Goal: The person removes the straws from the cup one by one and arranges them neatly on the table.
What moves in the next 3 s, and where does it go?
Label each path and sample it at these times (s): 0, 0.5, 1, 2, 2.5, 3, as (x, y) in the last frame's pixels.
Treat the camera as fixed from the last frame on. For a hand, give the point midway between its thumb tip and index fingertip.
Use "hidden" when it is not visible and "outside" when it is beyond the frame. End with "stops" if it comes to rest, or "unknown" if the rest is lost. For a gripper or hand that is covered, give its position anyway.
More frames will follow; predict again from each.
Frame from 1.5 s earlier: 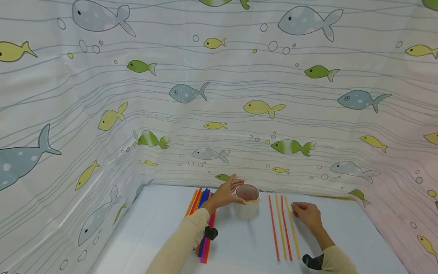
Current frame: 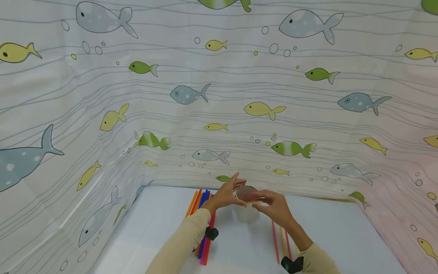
yellow straw: (253, 203) (252, 204) (251, 198) (281, 174) (296, 185) (304, 207)
right hand: (249, 202) (246, 204) (250, 197) (279, 174) (294, 172) (298, 186)

